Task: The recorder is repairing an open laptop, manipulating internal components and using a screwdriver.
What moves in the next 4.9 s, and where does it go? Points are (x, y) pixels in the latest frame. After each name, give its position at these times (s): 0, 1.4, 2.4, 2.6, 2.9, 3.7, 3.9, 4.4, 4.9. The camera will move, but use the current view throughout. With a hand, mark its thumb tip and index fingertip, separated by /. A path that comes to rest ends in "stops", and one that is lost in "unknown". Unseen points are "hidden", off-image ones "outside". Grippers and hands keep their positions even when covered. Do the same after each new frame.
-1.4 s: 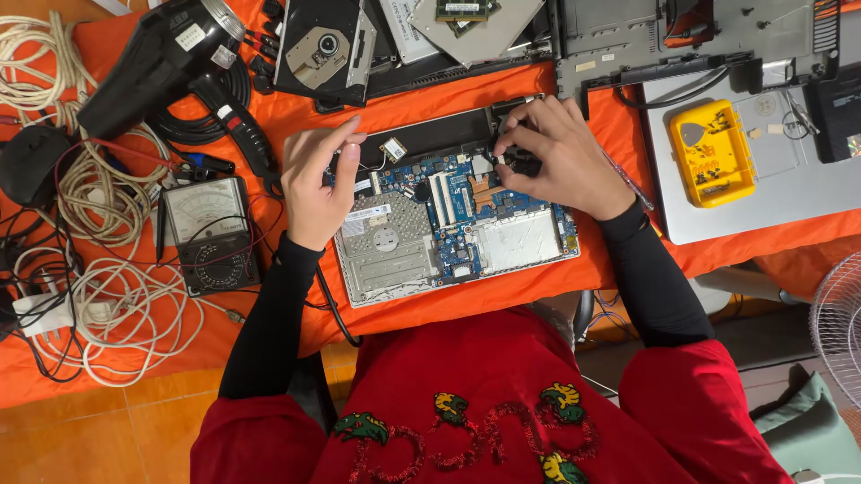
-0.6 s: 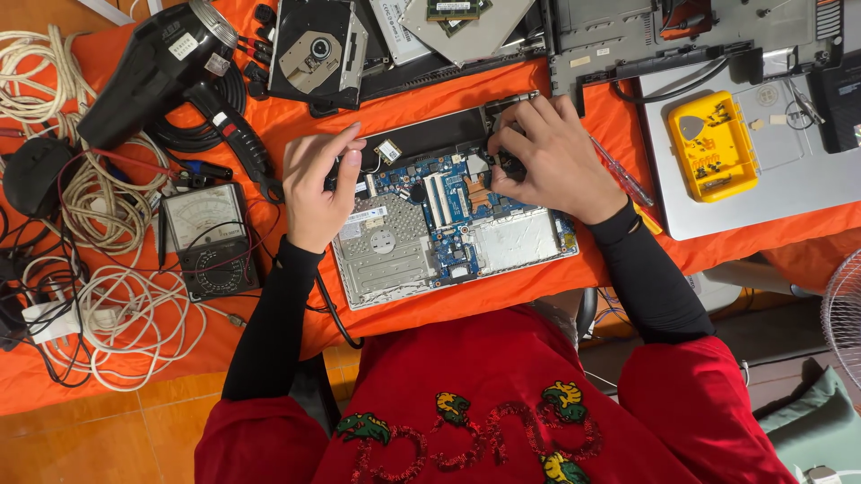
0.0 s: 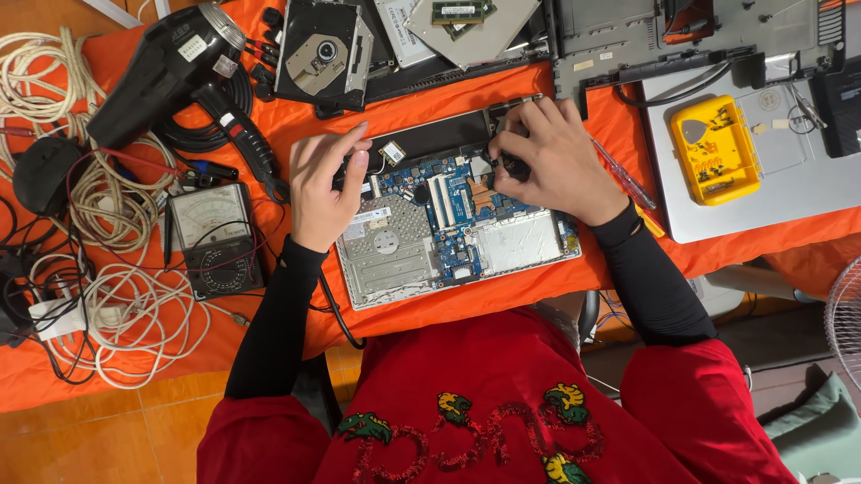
yellow-handled screwdriver: (643, 216) (643, 216) (643, 216) (643, 216) (643, 216) (643, 216) (643, 216) (643, 216) (599, 208)
left hand: (364, 152)/(363, 126) (375, 133)/(363, 98) (382, 167)/(382, 131) (383, 165)/(386, 131) (381, 159)/(389, 132) (385, 157)/(370, 134) (385, 166)/(378, 138) (391, 172)/(387, 130) (395, 174)/(397, 140)
right hand: (504, 173)/(502, 155) (506, 148)/(503, 129) (618, 26)/(606, 26) (613, 28)/(601, 30) (608, 28)/(596, 30) (606, 39)/(597, 41) (602, 38)/(591, 39) (624, 103)/(628, 88) (613, 223)/(638, 193)

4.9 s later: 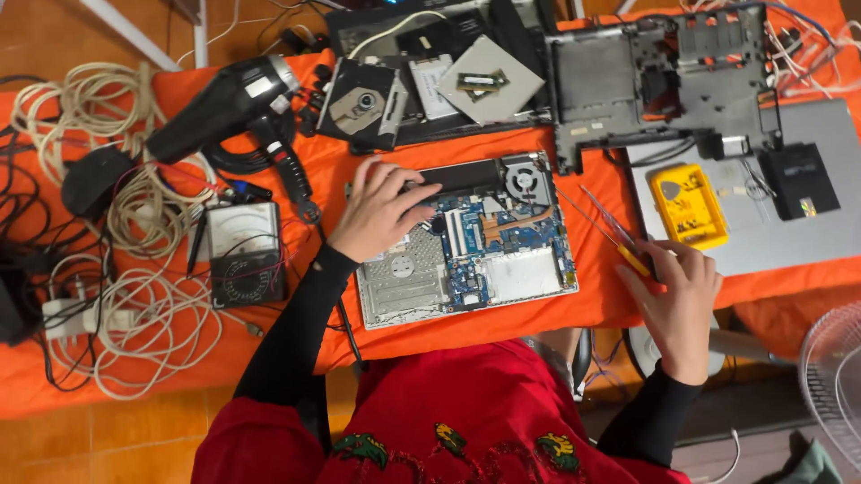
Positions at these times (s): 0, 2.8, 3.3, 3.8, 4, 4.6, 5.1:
yellow-handled screwdriver: (618, 246) (673, 251) (670, 245) (696, 248) (687, 254) (693, 242) (689, 256)
right hand: (620, 271)/(641, 245) (706, 270)/(702, 266) (702, 265)/(700, 261) (721, 269)/(708, 263) (710, 275)/(705, 264) (712, 268)/(708, 259) (719, 277)/(707, 271)

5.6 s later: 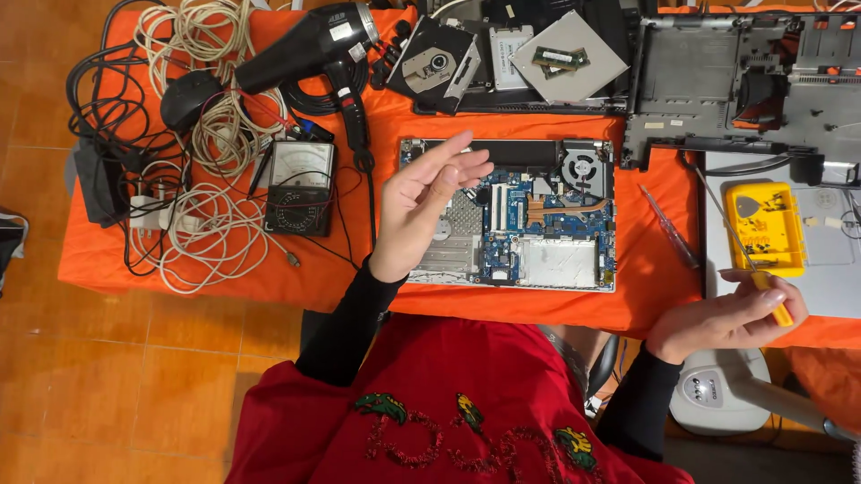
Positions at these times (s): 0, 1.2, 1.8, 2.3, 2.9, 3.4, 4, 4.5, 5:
yellow-handled screwdriver: (748, 261) (837, 331) (807, 324) (782, 342) (785, 337) (826, 337) (834, 330) (842, 296) (851, 306)
left hand: (454, 170)/(469, 136) (450, 231)/(422, 188) (438, 221)/(399, 181) (435, 215)/(401, 180) (443, 206)/(398, 178) (459, 211)/(407, 172) (454, 226)/(423, 170) (459, 237)/(417, 190) (454, 235)/(407, 189)
right hand: (782, 297)/(766, 287) outside/(856, 362) (858, 376)/(834, 352) (830, 397)/(810, 365) (839, 391)/(814, 361) outside/(842, 354) outside/(851, 349) outside/(842, 330) outside/(853, 331)

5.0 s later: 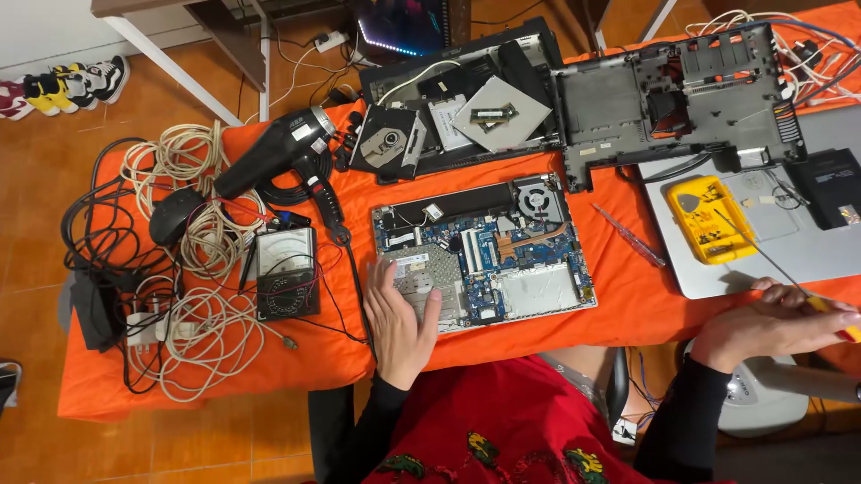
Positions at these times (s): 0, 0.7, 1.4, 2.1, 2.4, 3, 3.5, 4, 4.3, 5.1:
yellow-handled screwdriver: (796, 284) (799, 282) (821, 292) (815, 295) (795, 292) (780, 293) (773, 292) (776, 292) (774, 290) (752, 251)
left hand: (436, 292)/(391, 262) (433, 292)/(390, 263) (433, 293)/(389, 264) (434, 291)/(393, 261) (437, 289)/(399, 258) (439, 288)/(400, 259) (439, 290)/(399, 260) (440, 290)/(400, 261) (439, 290)/(398, 261) (386, 266)/(354, 234)
right hand: (848, 319)/(810, 306) (838, 314)/(822, 307) (860, 331)/(823, 322) (853, 320)/(827, 318) (849, 320)/(816, 324) (819, 308)/(792, 316) (810, 305)/(785, 313) (812, 305)/(788, 313) (811, 304)/(785, 313) (788, 254)/(786, 256)

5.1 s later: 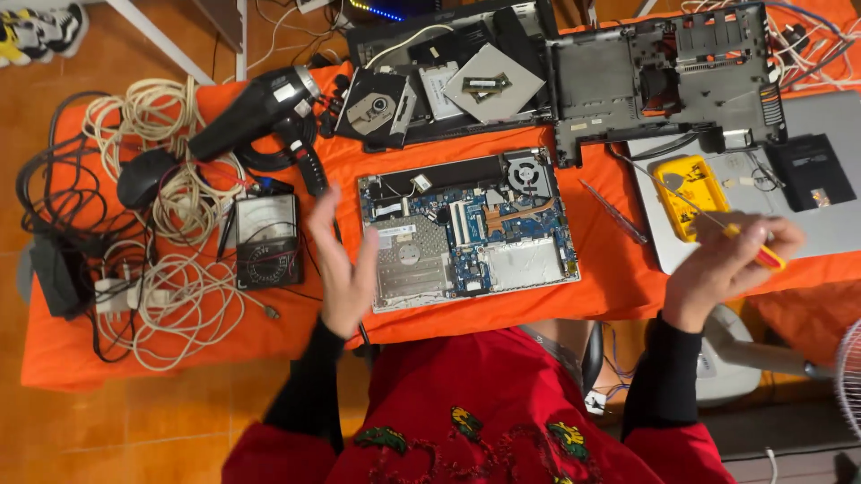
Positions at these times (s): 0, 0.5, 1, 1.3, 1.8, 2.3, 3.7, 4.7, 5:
yellow-handled screwdriver: (722, 226) (599, 104) (535, 134) (516, 143) (505, 150) (503, 153) (499, 157) (469, 134) (423, 126)
left hand: (370, 231)/(337, 196) (287, 141)/(298, 117) (315, 139)/(332, 123) (316, 139)/(337, 124) (314, 137)/(339, 123) (317, 138)/(343, 127) (318, 137)/(344, 130) (323, 133)/(346, 124) (325, 132)/(346, 123)
right hand: (756, 229)/(752, 231) (646, 89)/(649, 90) (547, 119)/(559, 113) (532, 133)/(540, 123) (518, 143)/(525, 127) (516, 148)/(519, 131) (511, 155)/(515, 137) (473, 132)/(475, 117) (413, 130)/(413, 116)

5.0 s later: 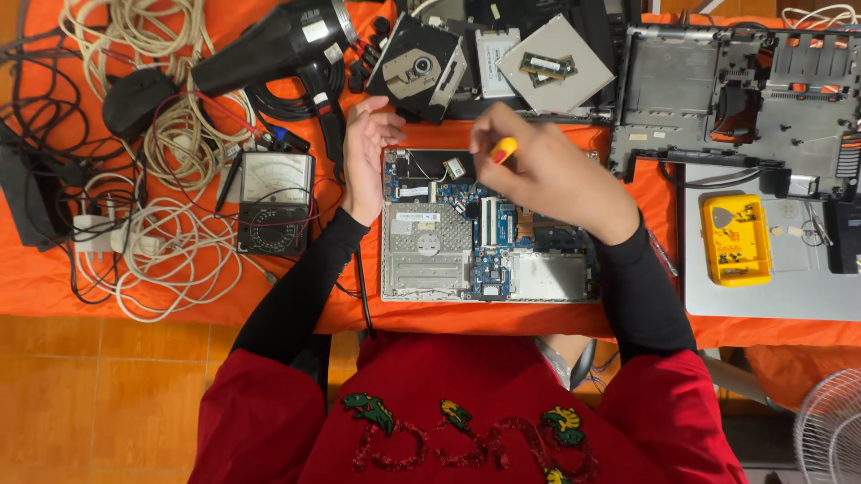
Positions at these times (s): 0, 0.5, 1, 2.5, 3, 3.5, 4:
yellow-handled screwdriver: (494, 160) (474, 153) (472, 150) hidden hidden hidden hidden
left hand: (361, 113)/(386, 100) (375, 114)/(391, 97) (477, 171)/(459, 127) (368, 95)/(390, 88) (360, 93)/(385, 87) (364, 94)/(392, 91) (364, 92)/(391, 91)
right hand: (482, 162)/(484, 144) (452, 176)/(474, 153) (457, 179)/(474, 142) (474, 185)/(456, 152) (475, 181)/(458, 154) (475, 179)/(455, 150) (477, 182)/(460, 155)

